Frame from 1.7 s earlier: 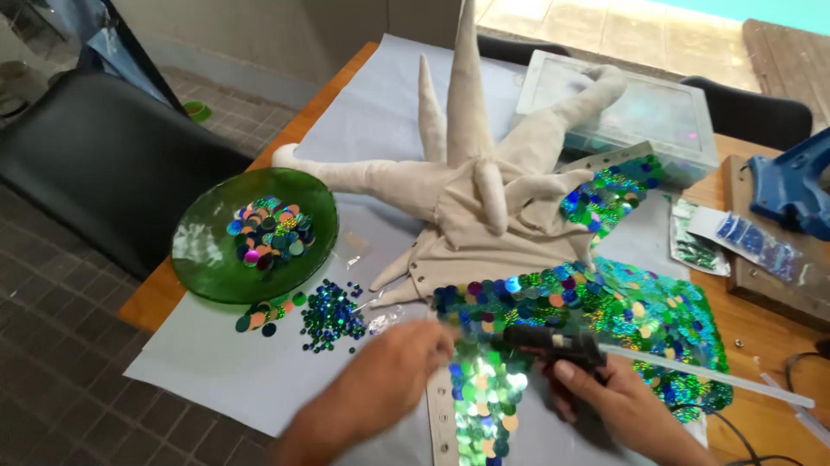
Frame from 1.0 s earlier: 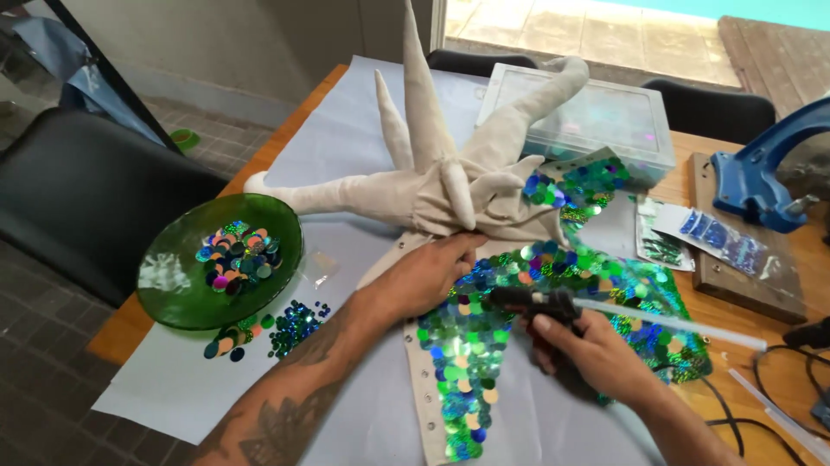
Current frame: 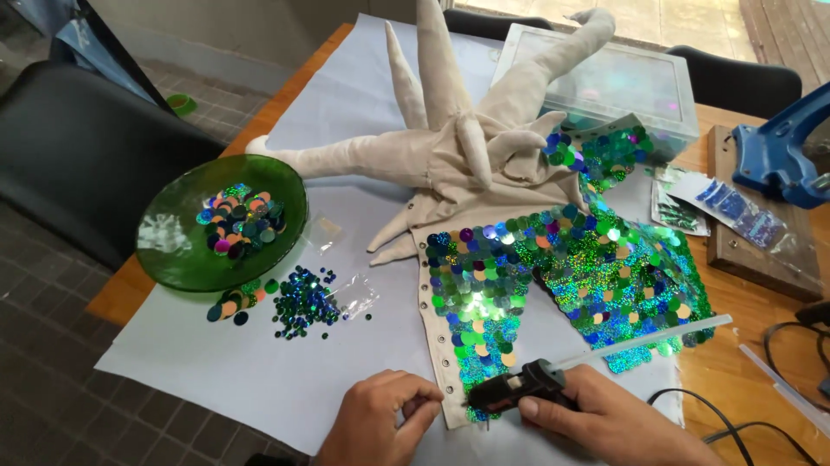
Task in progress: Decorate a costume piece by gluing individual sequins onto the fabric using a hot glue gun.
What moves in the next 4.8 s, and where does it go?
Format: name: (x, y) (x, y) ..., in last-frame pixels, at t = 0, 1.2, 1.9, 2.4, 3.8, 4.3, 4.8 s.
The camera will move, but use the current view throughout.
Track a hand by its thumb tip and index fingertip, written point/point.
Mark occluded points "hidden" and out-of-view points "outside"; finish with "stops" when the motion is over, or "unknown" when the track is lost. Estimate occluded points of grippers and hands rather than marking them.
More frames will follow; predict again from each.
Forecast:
black hot glue gun: (521, 387) (503, 399) (503, 402) (502, 403) (524, 382) (537, 373) (538, 373)
left hand: (439, 406)/(443, 399) (436, 422)/(435, 415) (438, 418)/(440, 414) (440, 418)/(443, 412) (445, 418)/(446, 406) outside/(432, 455) (420, 403)/(419, 377)
right hand: (517, 406)/(551, 428) (498, 416)/(493, 409) (497, 422)/(536, 433) (495, 424)/(528, 436) (524, 399)/(490, 402) (544, 387)/(533, 416) (544, 386)/(512, 400)

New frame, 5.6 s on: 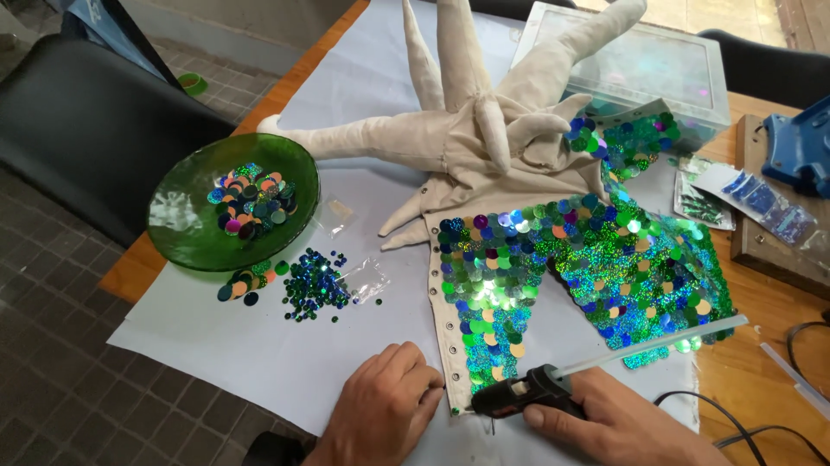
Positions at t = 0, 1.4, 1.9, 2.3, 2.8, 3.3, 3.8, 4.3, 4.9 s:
small blue sequin: hidden (426, 381) (413, 377) (404, 374) (393, 371) hidden hidden hidden (459, 411)
left hand: (441, 393)/(437, 388) (428, 386)/(430, 380) (413, 367)/(420, 355) (394, 365)/(396, 342) (392, 376)/(399, 351) (394, 369)/(390, 371) (449, 403)/(448, 408) (457, 406)/(456, 408) (454, 399)/(457, 395)
right hand: (519, 406)/(513, 425) (510, 406)/(480, 410) (514, 409)/(500, 423) (521, 401)/(491, 402) (520, 404)/(529, 421) (512, 411)/(566, 430) (512, 408)/(562, 431) (523, 401)/(582, 421) (535, 406)/(502, 410)

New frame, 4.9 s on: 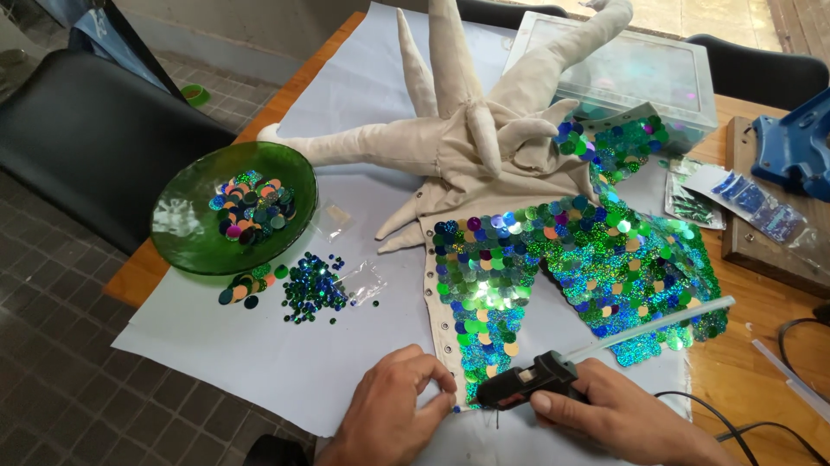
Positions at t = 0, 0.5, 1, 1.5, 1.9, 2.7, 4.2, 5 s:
black hot glue gun: (532, 381) (539, 377) (539, 376) (540, 377) (540, 375) (547, 376) (506, 398) (505, 392)
left hand: (451, 397)/(454, 393) (461, 439)/(458, 410) (457, 431)/(455, 409) (424, 418)/(446, 402) (452, 440)/(448, 430) (426, 414)/(414, 375) (448, 398)/(449, 396) (450, 399)/(449, 399)
right hand: (529, 402)/(498, 407) (541, 391)/(551, 427) (542, 391)/(552, 428) (542, 390)/(551, 427) (543, 390)/(550, 427) (554, 390)/(519, 411) (504, 411)/(552, 434) (503, 404)/(556, 428)

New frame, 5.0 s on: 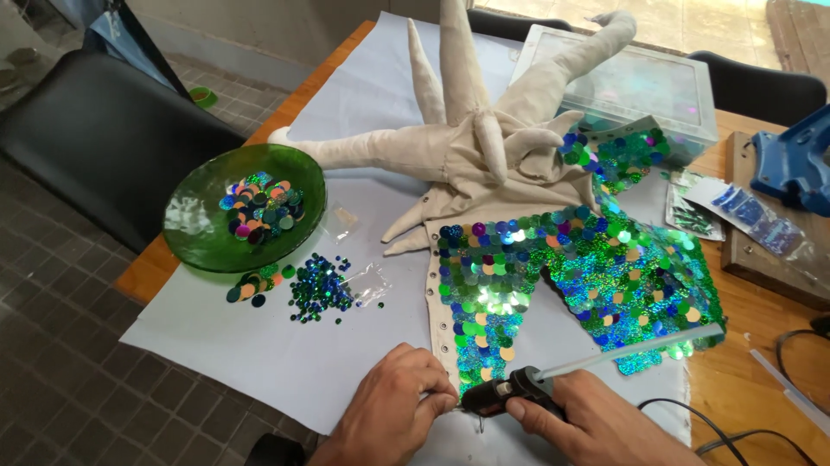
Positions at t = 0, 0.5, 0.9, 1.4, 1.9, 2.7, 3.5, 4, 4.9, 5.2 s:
black hot glue gun: (510, 393) (538, 378) (542, 379) (559, 365) (560, 360) (556, 358) (526, 386) (504, 385) stops
left hand: (455, 399)/(455, 399) (461, 406)/(457, 404) (461, 409)/(458, 403) (440, 404)/(446, 409) (408, 418)/(433, 410) (325, 316)/(330, 299) (350, 393)/(349, 374) (334, 388)/(342, 403) (442, 400)/(440, 398) (444, 399)/(441, 400)
right hand: (507, 406)/(559, 431) (541, 386)/(548, 427) (544, 385)/(549, 427) (571, 369)/(560, 374) (573, 365)/(551, 403) (564, 365)/(562, 384) (532, 399)/(495, 402) (505, 398)/(544, 423) (496, 403)/(543, 426) (497, 405)/(547, 430)

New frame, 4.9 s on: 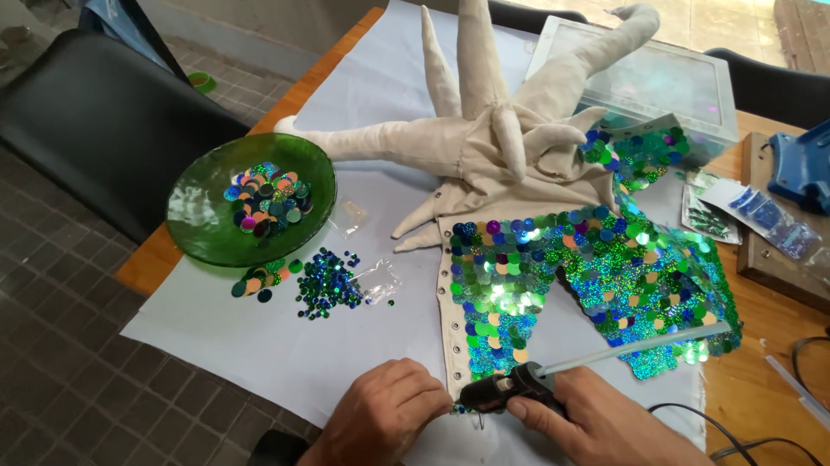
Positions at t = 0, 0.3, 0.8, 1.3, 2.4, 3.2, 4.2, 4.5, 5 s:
black hot glue gun: (508, 390) (510, 391) (528, 387) (529, 385) (540, 377) (541, 379) (508, 382) stops
left hand: (452, 404)/(450, 401) (454, 403)/(451, 404) (472, 460)/(457, 401) (458, 431)/(450, 404) (354, 318)/(353, 309) (352, 299)/(348, 296) (452, 388)/(448, 382) stops
right hand: (506, 406)/(553, 430) (507, 408)/(557, 434) (530, 399)/(499, 410) (534, 394)/(541, 431) (545, 383)/(550, 436) (546, 388)/(550, 434) (505, 392)/(533, 433) (501, 388)/(530, 427) (501, 391)/(551, 422)

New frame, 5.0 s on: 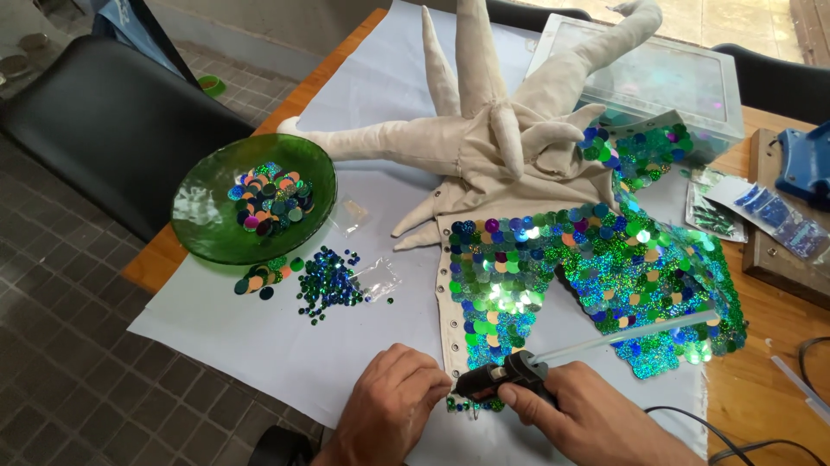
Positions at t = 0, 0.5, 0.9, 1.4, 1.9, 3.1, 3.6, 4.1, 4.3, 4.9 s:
black hot glue gun: (502, 378) (522, 371) (537, 363) (548, 357) (528, 371) (514, 378) (517, 379) (509, 374) stops
small green sequin: hidden hidden hidden hidden hidden (429, 377) (435, 381) (440, 386) (443, 388) hidden
left hand: (452, 387)/(448, 380) (454, 396)/(448, 386) (460, 395)/(452, 391) (453, 404)/(454, 393) (453, 406)/(445, 384) (428, 383)/(436, 369) (445, 381)/(442, 373) (444, 384)/(447, 377) (434, 383)/(444, 375) (443, 385)/(438, 384)
right hand: (498, 388)/(548, 420) (526, 378)/(544, 428) (540, 365)/(574, 431) (551, 355)/(595, 430) (532, 378)/(540, 429) (518, 386)/(529, 432) (520, 389)/(533, 433) (505, 383)/(527, 426) (505, 385)/(521, 429) (502, 390)/(528, 430)

